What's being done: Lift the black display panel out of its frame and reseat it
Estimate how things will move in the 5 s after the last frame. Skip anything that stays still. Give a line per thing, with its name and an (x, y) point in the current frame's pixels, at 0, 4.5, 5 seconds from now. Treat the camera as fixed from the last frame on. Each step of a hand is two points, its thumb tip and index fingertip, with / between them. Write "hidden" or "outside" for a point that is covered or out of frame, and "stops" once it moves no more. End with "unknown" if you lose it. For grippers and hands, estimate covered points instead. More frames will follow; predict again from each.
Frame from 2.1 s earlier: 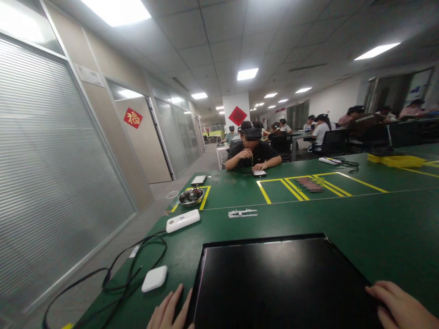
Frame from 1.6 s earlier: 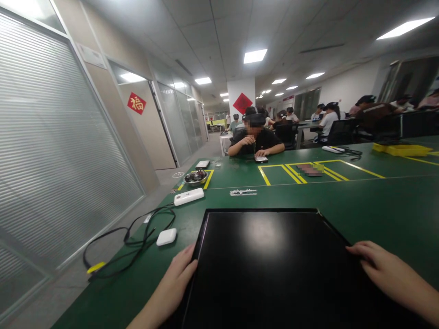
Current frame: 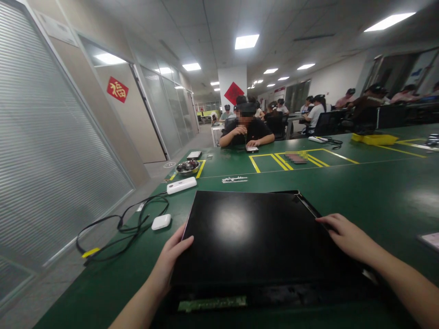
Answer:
black display panel: (251, 232) (265, 224) (253, 233)
left hand: (193, 233)/(195, 218) (186, 228)/(190, 221) (193, 236)/(188, 221)
right hand: (330, 228)/(315, 222) (352, 230)/(338, 211) (324, 223)/(315, 214)

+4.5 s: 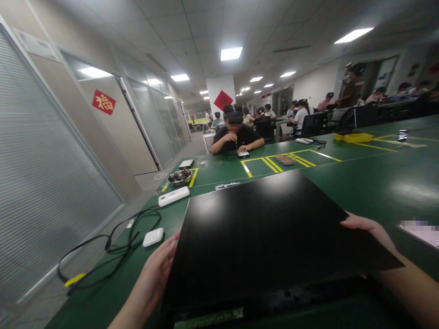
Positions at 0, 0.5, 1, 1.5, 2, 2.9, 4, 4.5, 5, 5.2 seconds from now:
black display panel: (259, 228) (249, 239) (234, 241) (242, 242) (246, 244) (252, 243) stops
left hand: (179, 241)/(183, 233) (187, 249)/(181, 233) (166, 247)/(170, 232) (179, 248)/(180, 233) (185, 246)/(184, 235) (193, 252)/(192, 244) (193, 253)/(192, 245) (192, 254)/(192, 245) (191, 256)/(192, 245) (190, 255)/(189, 243)
right hand: (337, 226)/(324, 209) (313, 222)/(305, 213) (308, 224)/(304, 211) (315, 217)/(312, 211) (316, 221)/(312, 219) (312, 227)/(309, 226) (313, 225)/(309, 222) (314, 224)/(310, 223) (320, 218)/(314, 218) (318, 219)/(313, 217)

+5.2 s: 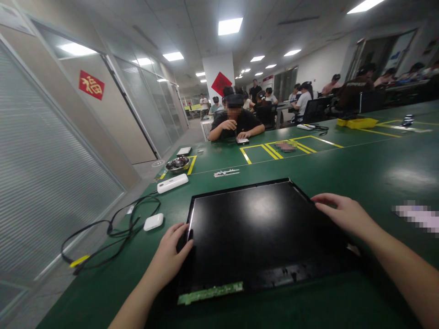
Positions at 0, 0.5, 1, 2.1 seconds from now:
black display panel: (250, 227) (250, 227) (247, 225) (242, 225)
left hand: (189, 238)/(188, 227) (185, 241)/(179, 229) (182, 230)/(186, 220) (187, 234)/(184, 220)
right hand: (315, 204)/(311, 202) (311, 213)/(303, 205) (313, 211)/(304, 204) (314, 210)/(304, 206)

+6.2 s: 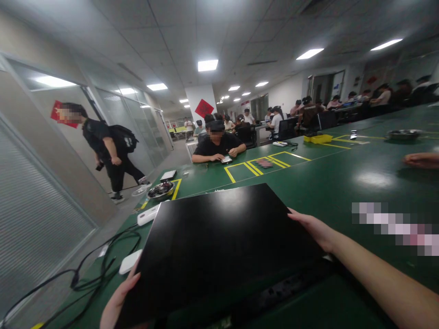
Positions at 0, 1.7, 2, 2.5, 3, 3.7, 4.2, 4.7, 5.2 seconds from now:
black display panel: (221, 243) hidden (309, 189) (308, 189) (289, 193) (258, 199) (215, 249) (228, 251) (232, 249)
left hand: (147, 270)/(149, 250) (182, 273)/(181, 255) (182, 274)/(182, 257) (183, 275)/(184, 257) (183, 275)/(184, 256) (147, 255)/(160, 247) (143, 261)/(144, 247) (165, 263)/(165, 251) (167, 265)/(169, 250)

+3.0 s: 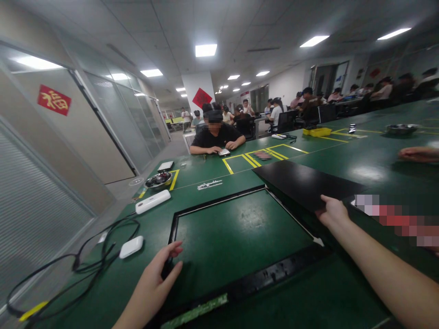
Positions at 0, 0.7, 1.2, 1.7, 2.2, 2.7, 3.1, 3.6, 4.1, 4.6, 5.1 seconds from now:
black display panel: (285, 185) (255, 191) (212, 238) (225, 240) (229, 238) stops
left hand: (181, 261)/(182, 244) (146, 242)/(159, 235) (142, 248)/(143, 235) (164, 250)/(163, 239) (165, 252)/(167, 239) (167, 255)/(169, 240) (171, 249)/(172, 242) (171, 249)/(172, 244) (177, 254)/(181, 245) (175, 257)/(179, 248) (169, 256)/(165, 248)

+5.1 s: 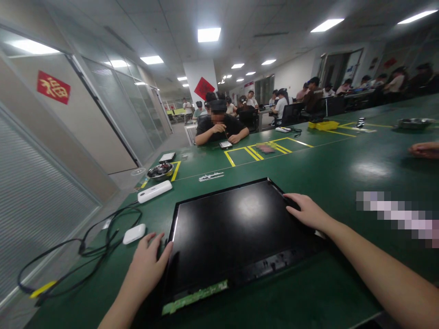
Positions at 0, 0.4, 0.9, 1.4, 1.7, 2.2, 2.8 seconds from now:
black display panel: (232, 227) (232, 227) (231, 225) (230, 228) (229, 228) (227, 228) (224, 223)
left hand: (171, 243)/(167, 236) (170, 247)/(169, 237) (167, 239)/(169, 226) (174, 242)/(164, 229) (175, 238)/(169, 227) (164, 235)/(169, 225) (167, 244)/(165, 220)

